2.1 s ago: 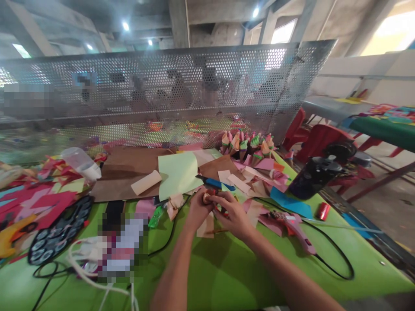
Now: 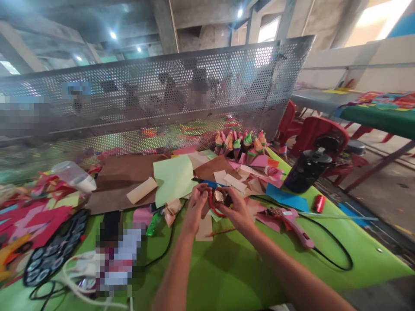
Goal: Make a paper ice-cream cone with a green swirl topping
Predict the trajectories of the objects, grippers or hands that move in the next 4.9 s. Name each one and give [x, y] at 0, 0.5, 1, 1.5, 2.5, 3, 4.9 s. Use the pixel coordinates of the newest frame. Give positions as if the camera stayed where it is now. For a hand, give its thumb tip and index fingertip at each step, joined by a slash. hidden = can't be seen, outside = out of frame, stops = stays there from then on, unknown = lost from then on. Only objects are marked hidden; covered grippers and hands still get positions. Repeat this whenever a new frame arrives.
brown paper cone with beige filling: [220, 197] [212, 199] [209, 200] hidden hidden hidden [218, 194]
left hand: [208, 189]/[208, 187] [216, 201]/[217, 195] [212, 202]/[214, 196] unknown
right hand: [216, 203]/[215, 193] [216, 207]/[213, 192] [217, 210]/[208, 197] [219, 205]/[214, 190] [219, 204]/[217, 191] [219, 205]/[216, 191] [159, 258]/[148, 263]

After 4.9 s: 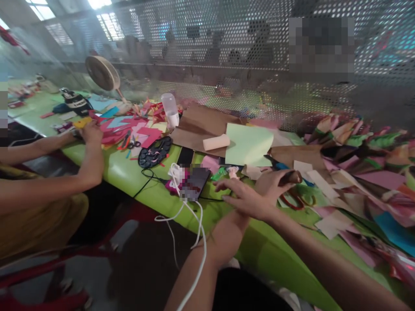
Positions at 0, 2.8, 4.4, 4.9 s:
brown paper cone with beige filling: [291, 178] [292, 182] [284, 174] [283, 173]
left hand: [295, 186]/[293, 171] [297, 186]/[299, 186] [287, 185]/[291, 174] unknown
right hand: [224, 196]/[215, 193] [287, 190]/[287, 185] [292, 183]/[285, 173] [290, 183]/[280, 173]

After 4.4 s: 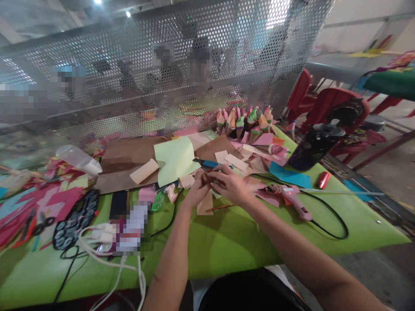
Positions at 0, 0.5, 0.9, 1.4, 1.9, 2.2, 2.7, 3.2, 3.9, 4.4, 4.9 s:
brown paper cone with beige filling: [206, 177] [204, 177] [204, 176] [199, 172] [183, 169] [185, 170] [198, 177] [205, 180] [215, 211] stops
light green paper swirl: hidden hidden hidden hidden [226, 176] [225, 171] [215, 167] [216, 166] [208, 171] stops
right hand: [212, 182]/[205, 177] [212, 183]/[203, 178] [212, 185]/[202, 177] [223, 170]/[215, 162] [228, 167]/[223, 161] [224, 178]/[223, 167] [220, 173]/[222, 173] [219, 171]/[224, 171] [211, 181]/[216, 178] [212, 179]/[217, 177] [214, 179]/[218, 175]

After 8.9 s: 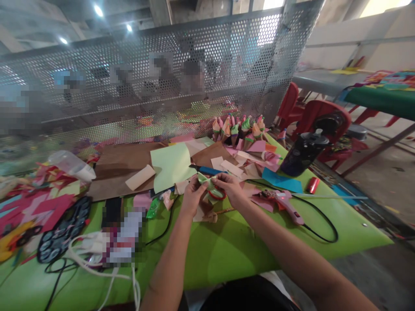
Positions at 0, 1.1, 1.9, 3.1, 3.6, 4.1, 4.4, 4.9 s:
right hand: [211, 179]/[215, 182] [207, 185]/[210, 179] [208, 186]/[203, 180] [213, 190]/[210, 183] [211, 186]/[210, 182] [210, 185]/[209, 179] [210, 184]/[210, 180] [213, 183]/[213, 181]

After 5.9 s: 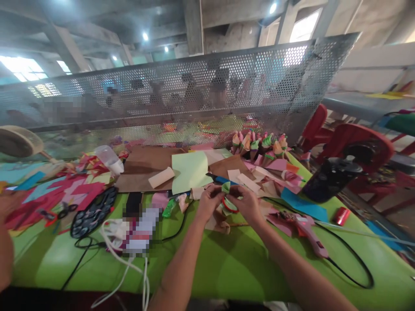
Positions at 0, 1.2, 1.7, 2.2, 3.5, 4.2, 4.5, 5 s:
light green paper swirl: [226, 187] [230, 185] [231, 185] [236, 185] [235, 186] stops
left hand: [227, 193]/[226, 191] [215, 216]/[226, 212] [211, 213]/[222, 208] [213, 209]/[221, 200] [216, 206]/[220, 198] [217, 205]/[220, 193] [218, 203]/[219, 190] [218, 202]/[218, 188]
right hand: [227, 194]/[227, 192] [232, 191]/[231, 190] [232, 189]/[233, 189] stops

